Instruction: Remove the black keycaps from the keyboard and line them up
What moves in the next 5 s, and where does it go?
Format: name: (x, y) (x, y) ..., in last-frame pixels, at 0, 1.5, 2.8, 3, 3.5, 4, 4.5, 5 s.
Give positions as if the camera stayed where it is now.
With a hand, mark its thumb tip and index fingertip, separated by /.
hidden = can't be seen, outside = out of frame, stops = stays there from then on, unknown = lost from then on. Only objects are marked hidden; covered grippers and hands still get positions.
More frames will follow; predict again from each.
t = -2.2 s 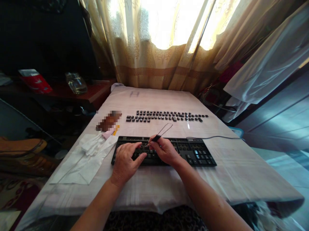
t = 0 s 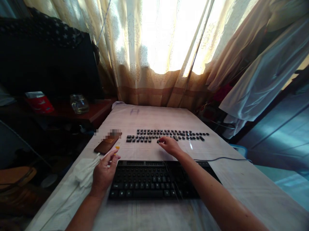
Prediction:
wire keycap puller with black handle: (172, 178) (172, 178) (168, 155) (163, 158) (159, 163) (159, 165) (159, 165) (168, 161)
left hand: (117, 154)/(118, 150) (119, 156)/(120, 152) (119, 158)/(121, 154) (119, 158)/(121, 154) (119, 158)/(122, 154) (119, 158)/(121, 154) (122, 159)/(123, 156) (125, 162)/(126, 159)
right hand: (160, 143)/(158, 142) (170, 157)/(163, 157) (164, 169)/(164, 163) (158, 172)/(158, 166) (155, 175)/(155, 173) (156, 176)/(154, 175) (155, 173)/(157, 178) (161, 168)/(160, 169)

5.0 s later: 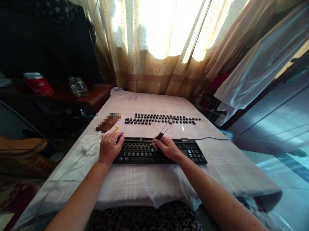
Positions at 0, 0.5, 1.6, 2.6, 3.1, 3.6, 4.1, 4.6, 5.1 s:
wire keycap puller with black handle: (160, 136) (156, 138) (162, 151) (164, 160) (164, 160) (164, 160) (164, 155) (161, 154) (172, 129)
black keycap: (154, 149) (146, 147) (146, 146) (157, 123) (153, 122) stops
left hand: (123, 135)/(124, 134) (146, 150)/(148, 146) (145, 149)/(145, 145) (112, 127)/(113, 127) (114, 128)/(114, 128) (114, 128)/(115, 128) (115, 130)/(117, 129) stops
right hand: (153, 139)/(153, 142) (149, 143)/(147, 146) (163, 147)/(158, 144) (158, 124)/(156, 122) (155, 124)/(153, 122) (160, 125)/(156, 124) (167, 147)/(159, 148) (167, 150)/(165, 151) (165, 138)/(166, 137)

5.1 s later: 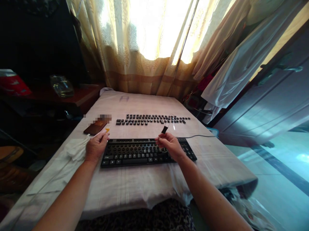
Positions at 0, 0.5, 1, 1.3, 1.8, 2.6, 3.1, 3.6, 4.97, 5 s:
wire keycap puller with black handle: (165, 130) (152, 138) (148, 147) (147, 148) (150, 146) (156, 140) (155, 147) (150, 151) stops
black keycap: hidden hidden hidden hidden hidden (145, 144) (139, 143) (137, 142) (150, 124) (150, 124)
left hand: (107, 135)/(109, 134) (109, 135)/(110, 138) (110, 134)/(111, 137) (110, 135)/(111, 137) (115, 137)/(115, 136) (146, 150)/(145, 143) (137, 145)/(139, 141) (137, 144)/(138, 141) (117, 134)/(115, 128) (117, 134)/(115, 129)
right hand: (158, 139)/(158, 138) (148, 141)/(147, 141) (146, 146)/(144, 148) (145, 148)/(144, 150) (147, 147)/(146, 150) (150, 140)/(148, 143) (151, 141)/(145, 139) (154, 141)/(146, 139) (151, 124)/(151, 125) (151, 125)/(151, 125)

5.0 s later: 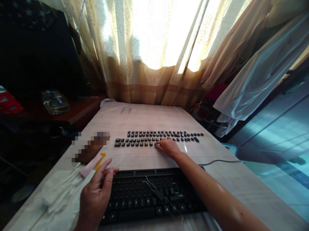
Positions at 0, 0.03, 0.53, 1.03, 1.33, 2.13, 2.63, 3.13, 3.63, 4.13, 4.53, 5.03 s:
wire keycap puller with black handle: (157, 192) (157, 192) (157, 192) (157, 192) (158, 187) (200, 167) (178, 172) (162, 177) (160, 181) (170, 168) (167, 174) (164, 179)
black keycap: hidden hidden hidden hidden hidden hidden hidden hidden hidden (162, 186) (149, 195) (143, 190)
left hand: (112, 171)/(110, 160) (113, 172)/(111, 160) (116, 173)/(116, 162) (120, 174)/(119, 163) (122, 178)/(123, 165) (136, 194)/(139, 186) (116, 191)/(119, 181) (115, 189)/(116, 179) (114, 189)/(116, 178) (117, 189)/(119, 179) (143, 201)/(142, 184) (142, 198)/(143, 186)
right hand: (157, 145)/(157, 145) (157, 145)/(156, 145) (156, 145)/(157, 145) (156, 173)/(155, 171) (155, 187)/(149, 175) (197, 169)/(194, 162) (172, 181)/(171, 177) (159, 185)/(158, 184) (157, 189)/(153, 189) (161, 175)/(160, 178) (158, 185)/(156, 184) (155, 184)/(150, 181)

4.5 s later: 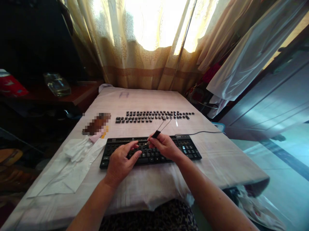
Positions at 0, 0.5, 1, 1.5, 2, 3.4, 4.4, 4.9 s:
wire keycap puller with black handle: (156, 134) (154, 139) (153, 156) (152, 157) (152, 158) (152, 158) (148, 146) (210, 136)
black keycap: (142, 147) (139, 147) (135, 145) (138, 142) (153, 125) (154, 121) stops
left hand: (139, 151)/(138, 143) (138, 151)/(139, 146) (136, 148)/(136, 143) (138, 145)/(140, 139) (122, 132)/(121, 122) (104, 128)/(102, 122) (104, 131)/(106, 128) (107, 133)/(107, 131)
right hand: (148, 140)/(148, 142) (147, 141)/(144, 141) (152, 149)/(143, 148) (139, 146)/(138, 142) (154, 127)/(153, 126) (153, 128)/(152, 129) (154, 143)/(150, 143) (195, 134)/(195, 133)

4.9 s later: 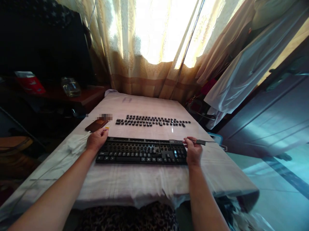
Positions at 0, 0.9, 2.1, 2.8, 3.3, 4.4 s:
wire keycap puller with black handle: (200, 142) (198, 145) (152, 140) (150, 146) (151, 143) (157, 136)
left hand: (107, 131)/(107, 130) (105, 131)/(107, 130) (108, 131)/(108, 130) (109, 132)/(109, 130) (109, 132)/(110, 131) (148, 143)/(149, 142)
right hand: (186, 138)/(187, 138) (187, 144)/(186, 143) (147, 146)/(147, 146) (144, 148)/(145, 150) (145, 143)/(147, 147) (150, 135)/(148, 139)

